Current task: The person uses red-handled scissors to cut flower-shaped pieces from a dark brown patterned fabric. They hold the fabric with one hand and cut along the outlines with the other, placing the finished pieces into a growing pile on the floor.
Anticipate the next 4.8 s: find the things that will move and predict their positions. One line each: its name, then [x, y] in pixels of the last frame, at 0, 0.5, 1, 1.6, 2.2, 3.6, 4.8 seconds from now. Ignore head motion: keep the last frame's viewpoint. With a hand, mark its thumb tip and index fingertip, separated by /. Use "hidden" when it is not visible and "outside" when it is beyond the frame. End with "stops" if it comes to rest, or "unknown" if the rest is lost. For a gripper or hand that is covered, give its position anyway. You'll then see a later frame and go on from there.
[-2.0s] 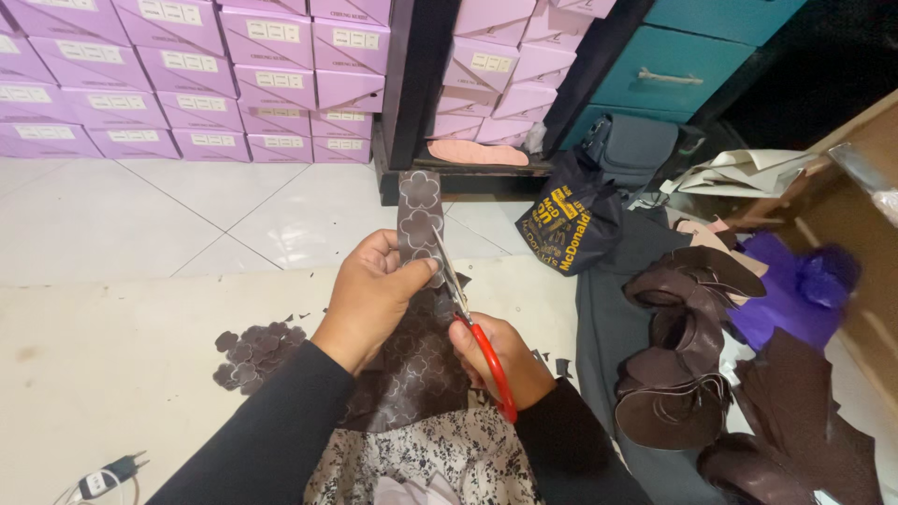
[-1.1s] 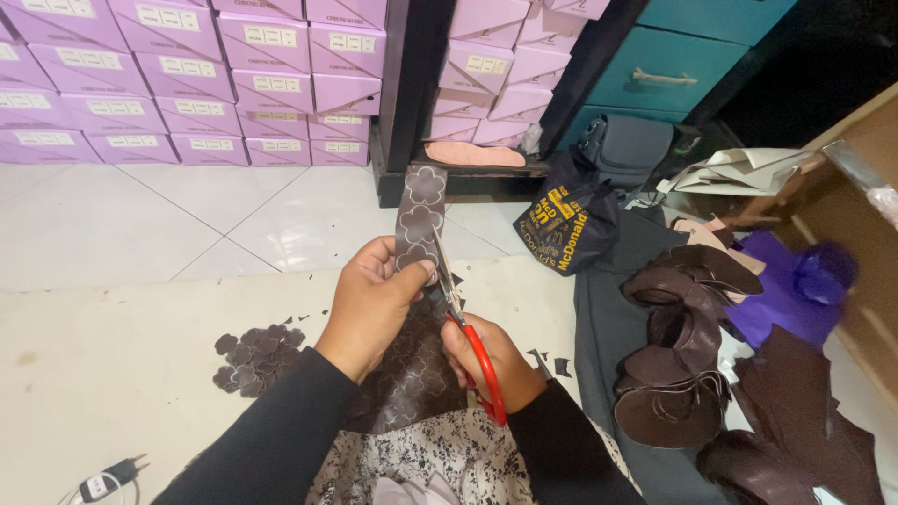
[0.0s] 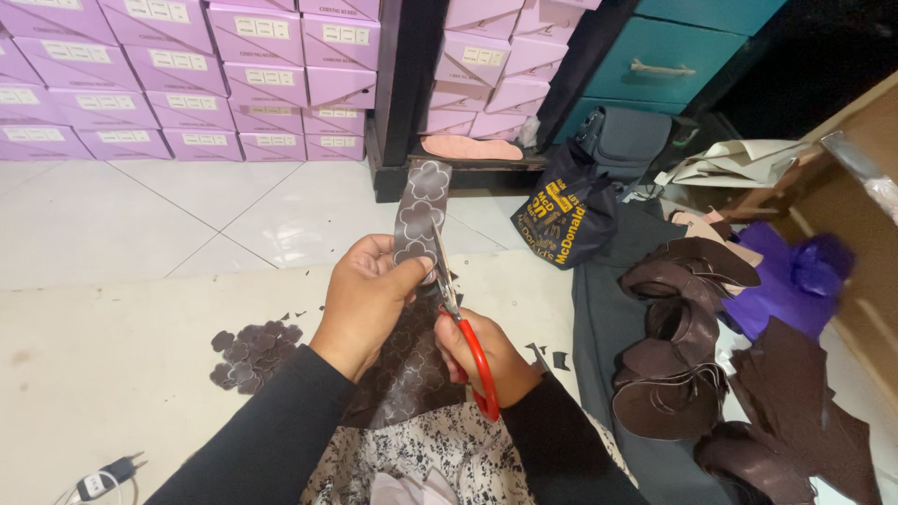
brown flower-patterned fabric strip: [420, 217] [423, 215] [410, 214] [414, 217] [438, 226] [439, 233] [445, 245]

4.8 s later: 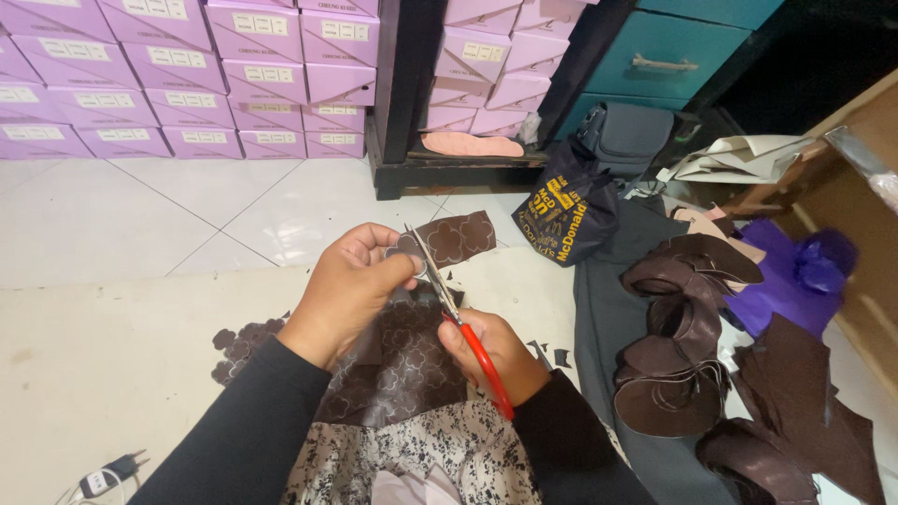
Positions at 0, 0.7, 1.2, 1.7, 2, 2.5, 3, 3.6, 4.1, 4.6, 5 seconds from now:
brown flower-patterned fabric strip: [445, 243] [450, 228] [441, 224] [440, 234] [444, 235] [439, 245] [457, 231] [451, 239] [443, 244] [446, 243] [462, 236]
left hand: [415, 260]/[412, 246] [429, 268]/[429, 266] [432, 264]/[425, 265] [421, 260]/[417, 267] [418, 260]/[418, 265] [410, 254]/[405, 259] [424, 244]/[424, 253] [421, 245]/[416, 260] [414, 249]/[409, 259] [410, 252]/[407, 262] [437, 259]/[438, 251]

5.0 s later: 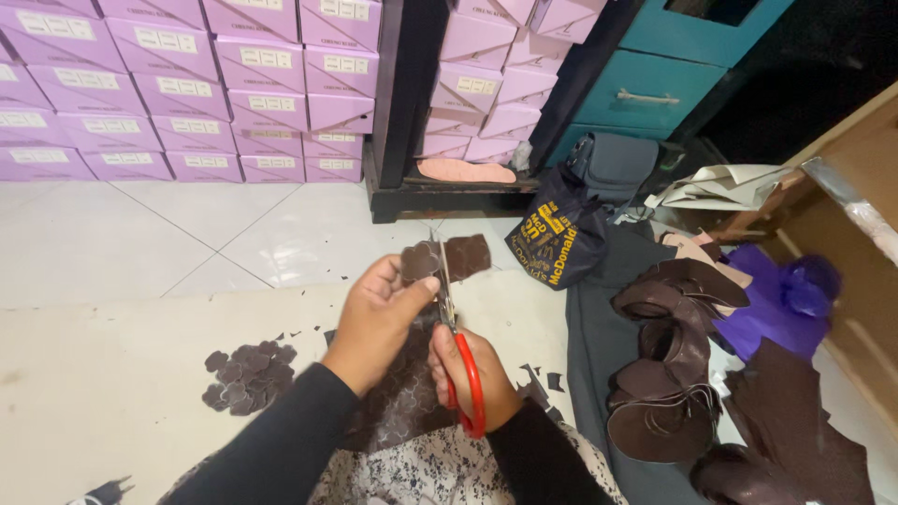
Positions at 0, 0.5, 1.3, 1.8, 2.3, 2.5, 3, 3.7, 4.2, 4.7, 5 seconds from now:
brown flower-patterned fabric strip: [455, 258] [462, 286] [468, 290] [459, 296] [456, 293] [455, 293] [447, 299] [458, 296] [458, 287] [449, 276] [438, 278]
left hand: [430, 280]/[431, 273] [419, 280]/[422, 287] [413, 275]/[420, 275] [409, 278]/[410, 284] [419, 280]/[428, 279] [417, 278]/[425, 279] [408, 279]/[417, 282] [417, 281]/[410, 276] [419, 285]/[407, 283] [424, 282]/[409, 280] [413, 277]/[403, 275]

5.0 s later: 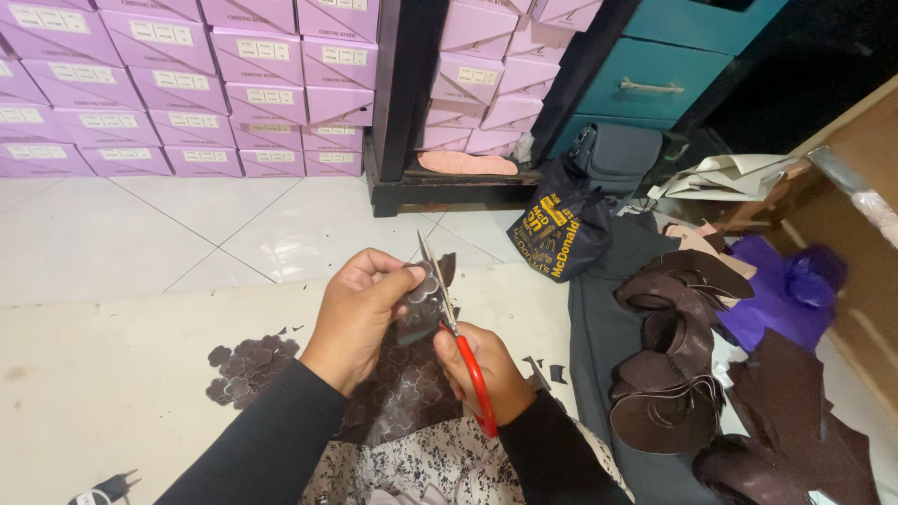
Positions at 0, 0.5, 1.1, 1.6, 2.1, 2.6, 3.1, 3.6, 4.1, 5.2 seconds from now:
red-handled scissors: [455, 331] [452, 333] [452, 336] [491, 306] [527, 291] [494, 308] [483, 323] [474, 303] [482, 265] [487, 280]
brown flower-patterned fabric strip: [441, 275] [390, 345] [390, 345] [390, 345] [390, 345] [390, 345] [403, 286] [481, 263] [552, 272] [448, 280]
brown flower-shaped fabric cutout: hidden [411, 286] [399, 279] [386, 266] hidden hidden hidden hidden hidden hidden
left hand: [415, 271]/[405, 270] [408, 268]/[399, 270] [399, 267]/[395, 261] [375, 264]/[387, 243] [234, 302]/[191, 287] [370, 357]/[369, 354] [359, 383]/[363, 367] [377, 343]/[375, 346] [416, 294]/[412, 301] [411, 263]/[407, 252]
right hand: [442, 335]/[448, 366] [440, 337]/[449, 369] [435, 339]/[451, 373] [493, 300]/[470, 339] [527, 282]/[500, 321] [465, 322]/[485, 347] [453, 341]/[470, 358] [450, 317]/[460, 339] [439, 298]/[461, 287] [441, 305]/[458, 302]

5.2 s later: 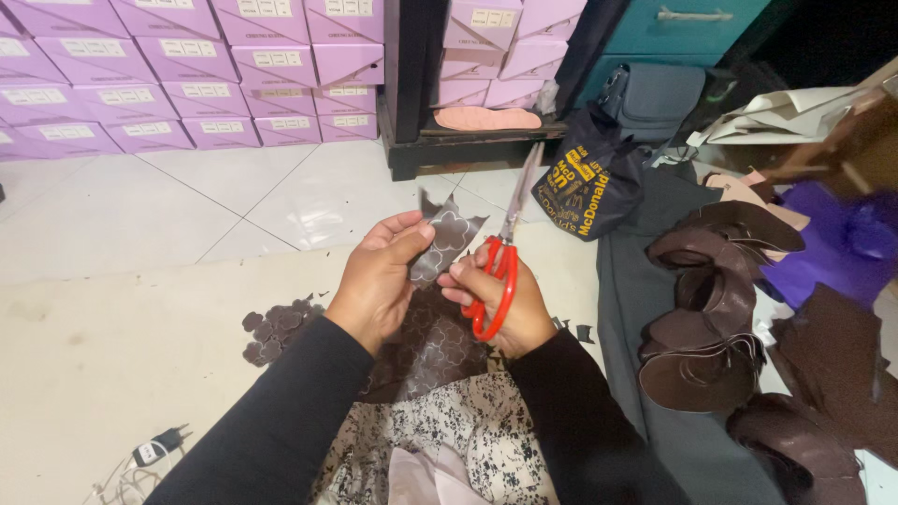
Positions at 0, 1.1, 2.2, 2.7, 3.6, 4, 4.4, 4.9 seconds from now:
red-handled scissors: [505, 241] [503, 252] [470, 277] [468, 278] [473, 281] [478, 287] [488, 292] [491, 295]
brown flower-patterned fabric strip: [443, 241] [433, 240] [420, 248] [423, 245] [416, 247] [410, 253] [411, 257] [410, 261]
left hand: [426, 226]/[422, 215] [429, 244]/[435, 244] [434, 227]/[428, 234] [434, 226]/[432, 232] [429, 226]/[426, 231] [425, 230]/[420, 235] [431, 232]/[439, 236] [441, 238]/[447, 249]
right hand: [458, 268]/[476, 265] [470, 274]/[482, 279] [460, 283]/[451, 307] [459, 281]/[456, 312] [459, 282]/[463, 317] [465, 287]/[476, 323] [472, 294]/[487, 328] [476, 297]/[489, 329]

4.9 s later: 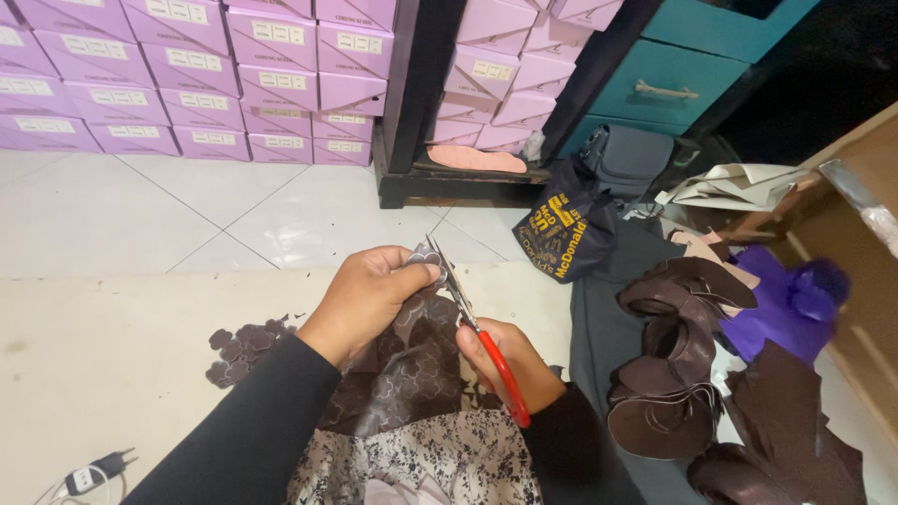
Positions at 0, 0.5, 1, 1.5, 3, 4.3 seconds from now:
red-handled scissors: [476, 328] [481, 339] [465, 344] [464, 346] [464, 325] [459, 317]
brown flower-patterned fabric strip: [417, 288] [413, 296] [402, 301] [401, 302] [424, 295] [425, 267]
left hand: [433, 269]/[438, 279] [427, 281]/[434, 292] [413, 294]/[416, 306] [410, 293]/[411, 306] [436, 276]/[441, 283] [442, 272]/[460, 300]
right hand: [462, 330]/[471, 363] [465, 343]/[473, 372] [449, 353]/[456, 376] [447, 355]/[462, 381] [444, 327]/[454, 358] [438, 319]/[433, 337]

